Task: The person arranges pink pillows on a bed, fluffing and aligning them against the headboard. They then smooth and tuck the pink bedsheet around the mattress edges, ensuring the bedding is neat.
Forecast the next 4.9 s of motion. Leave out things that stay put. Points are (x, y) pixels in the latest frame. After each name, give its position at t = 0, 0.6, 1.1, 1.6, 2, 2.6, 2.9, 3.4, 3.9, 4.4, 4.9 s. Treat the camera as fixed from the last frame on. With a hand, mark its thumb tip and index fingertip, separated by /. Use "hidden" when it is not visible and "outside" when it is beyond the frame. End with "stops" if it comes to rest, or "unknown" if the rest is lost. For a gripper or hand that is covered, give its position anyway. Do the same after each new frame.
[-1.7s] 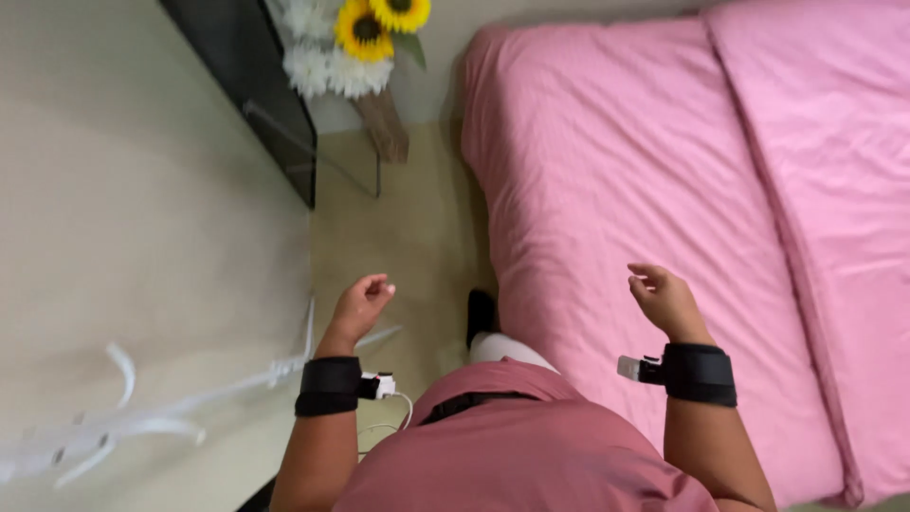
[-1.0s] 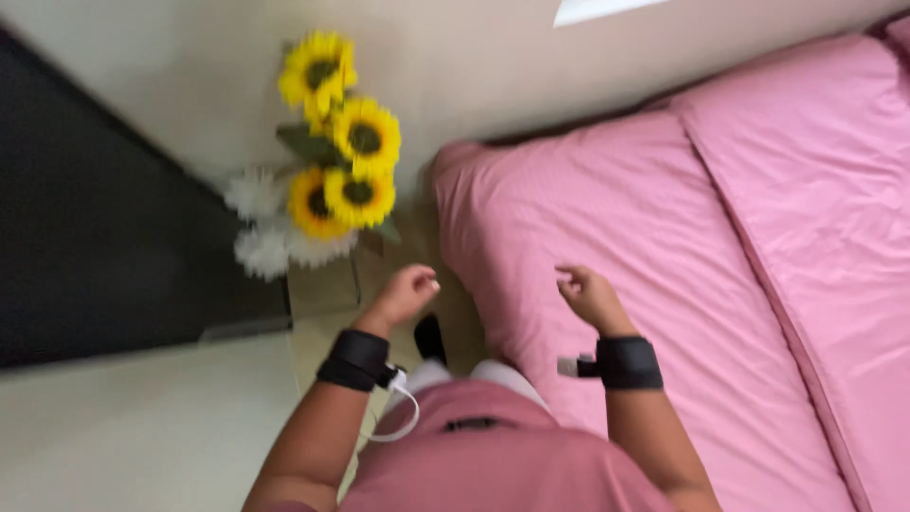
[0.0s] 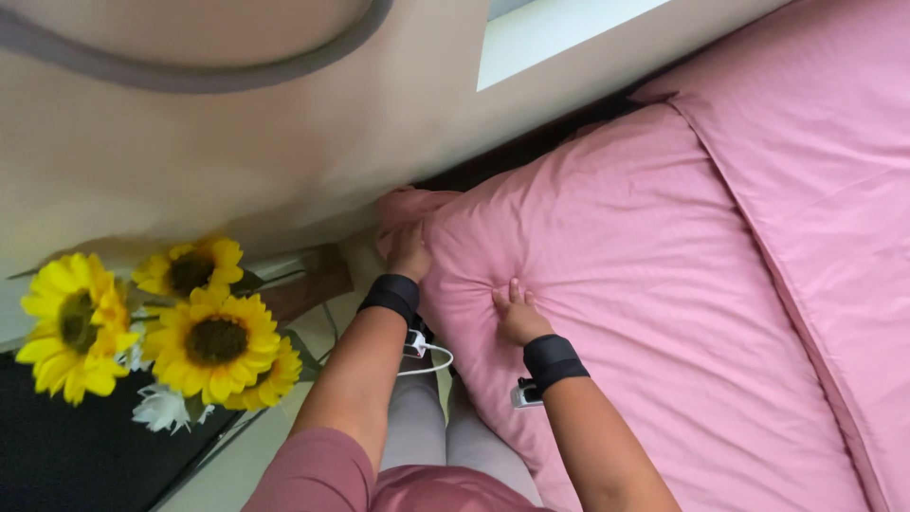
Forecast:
pink duvet: (697, 284) (690, 277) (687, 281) (687, 281) (687, 279) (688, 278) (691, 278) (689, 277) (686, 271) (688, 267) (683, 280)
left hand: (421, 240)/(423, 222) (410, 225)/(389, 194) (417, 235)/(407, 224) (398, 226)/(388, 209) (393, 210)/(377, 193) (366, 202)/(364, 204) (394, 207)/(385, 198) (409, 254)/(413, 264) (445, 283)/(436, 269) (427, 259)/(415, 255) (395, 249)/(392, 245)
right hand: (503, 318)/(496, 290) (497, 311)/(492, 284) (497, 314)/(492, 285) (495, 320)/(495, 288) (489, 322)/(493, 287) (492, 321)/(494, 287) (493, 320)/(493, 288) (492, 319)/(492, 288) (493, 319)/(496, 283) (497, 322)/(497, 283) (532, 274)/(534, 255)

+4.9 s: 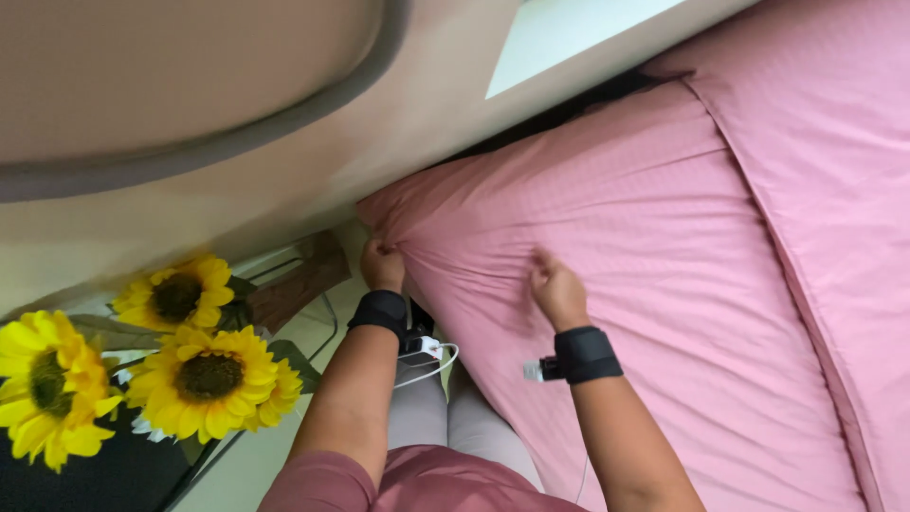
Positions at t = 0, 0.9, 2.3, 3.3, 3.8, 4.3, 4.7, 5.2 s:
pink duvet: (697, 270) (728, 262) (723, 266) (797, 327) stops
left hand: (391, 247)/(388, 243) (461, 194)/(447, 171) (402, 228)/(368, 205) (395, 362)/(395, 332) (343, 479)/(350, 432) outside outside outside
right hand: (535, 271)/(536, 250) (528, 261)/(546, 215) (531, 258)/(550, 210) (601, 476)/(612, 446) outside outside outside outside

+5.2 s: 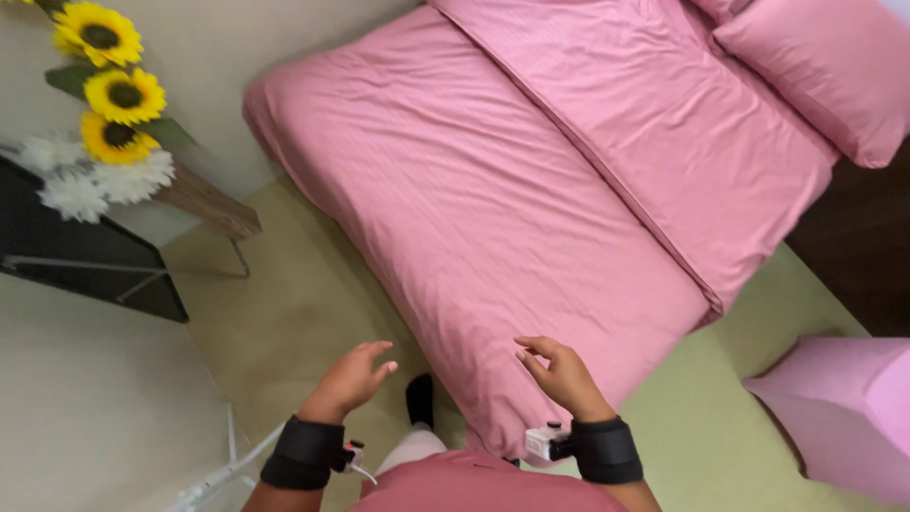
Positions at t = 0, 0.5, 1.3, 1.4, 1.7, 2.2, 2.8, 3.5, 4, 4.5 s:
pink duvet: (555, 164) (555, 164) (555, 164) (555, 164) (555, 164) (567, 191) (555, 193) (578, 190) (583, 203) (583, 204)
left hand: (393, 366)/(387, 343) (444, 409)/(433, 378) (546, 405)/(519, 386) (555, 405)/(527, 389) (574, 407)/(549, 400) (574, 392)/(548, 385) (566, 387)/(537, 383) (573, 392)/(548, 387) (576, 387)/(549, 378) (572, 381)/(546, 378)
right hand: (519, 355)/(518, 340) (577, 403)/(575, 389) (666, 329)/(661, 320) (669, 325)/(664, 318) (676, 329)/(672, 324) (666, 328)/(662, 325) (652, 314)/(637, 299) (662, 319)/(646, 304) stops

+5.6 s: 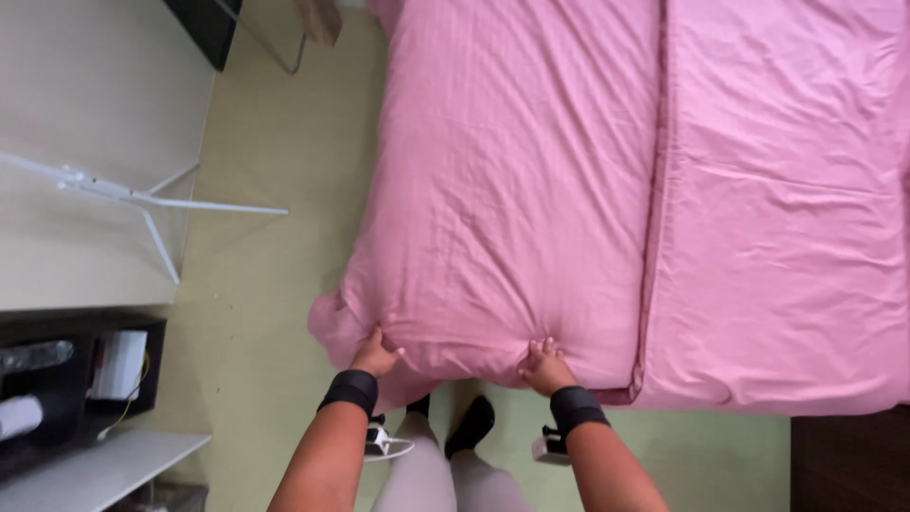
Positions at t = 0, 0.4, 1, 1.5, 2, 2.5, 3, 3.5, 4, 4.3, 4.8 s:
pink duvet: (626, 178) (586, 179) (627, 120) (627, 120) (627, 120) (618, 53) (623, 58) (625, 52) (622, 42) (623, 41) (616, 57)
left hand: (401, 345)/(375, 317) (382, 328)/(372, 316) (314, 247)/(312, 238) (248, 154)/(248, 145) (274, 54)/(272, 51) outside outside outside outside outside outside
right hand: (521, 367)/(532, 334) (505, 338)/(509, 321) (441, 248)/(449, 231) (396, 213)/(409, 206) (412, 23)/(424, 21) outside outside outside outside outside outside

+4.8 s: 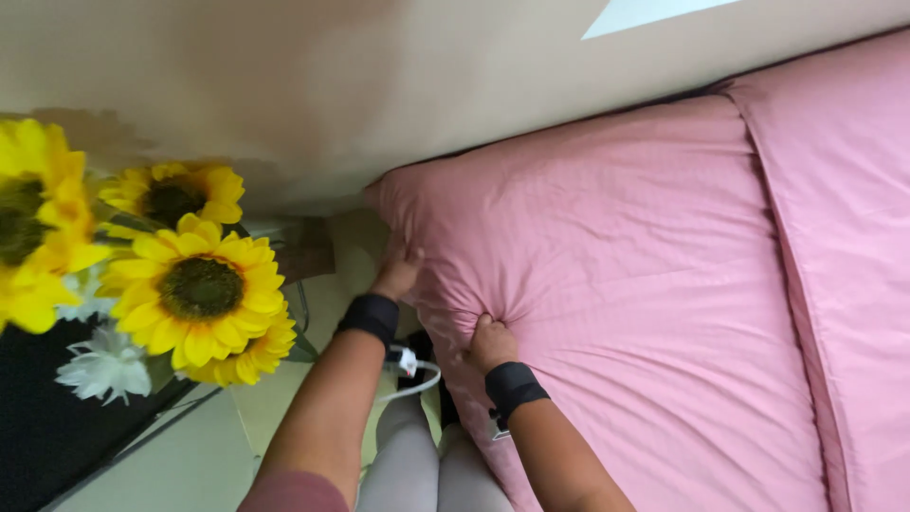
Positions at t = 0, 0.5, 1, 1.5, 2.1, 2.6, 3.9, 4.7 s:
pink duvet: (697, 299) (716, 325) (736, 351) (736, 351) (736, 351) (736, 351) outside (816, 502)
left hand: (421, 244)/(414, 228) (339, 373)/(333, 340) (291, 468)/(286, 417) outside outside outside outside outside
right hand: (459, 353)/(487, 319) (475, 400)/(480, 362) (564, 503)/(578, 471) outside outside outside outside outside

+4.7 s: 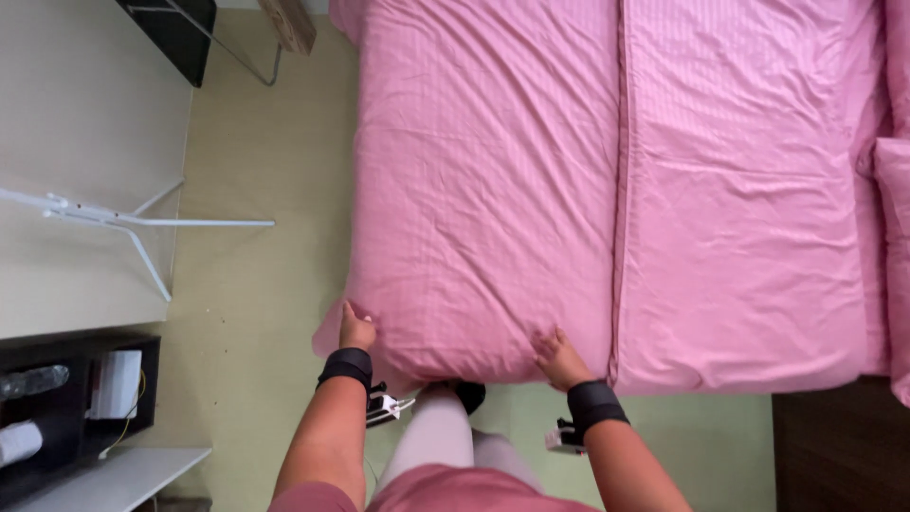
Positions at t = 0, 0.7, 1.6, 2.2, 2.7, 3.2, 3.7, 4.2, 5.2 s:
pink duvet: (590, 171) (613, 164) (615, 212) (612, 200) (606, 194) (612, 174) (617, 172) (638, 144) (601, 67)
left hand: (370, 314)/(344, 299) (378, 326)/(369, 320) (388, 367)/(358, 348) (363, 356)/(354, 342) (406, 371)/(414, 354) (456, 314)/(465, 292) (455, 300)/(455, 303) (403, 331)/(402, 320) (513, 332)/(505, 305)
right hand: (535, 360)/(535, 343) (536, 374)/(554, 349) (540, 367)/(544, 360) (544, 369)/(549, 351) (535, 407)/(526, 391) (536, 369)/(537, 364) (543, 370)/(540, 366) (550, 362)/(549, 357) (816, 430)/(816, 409)

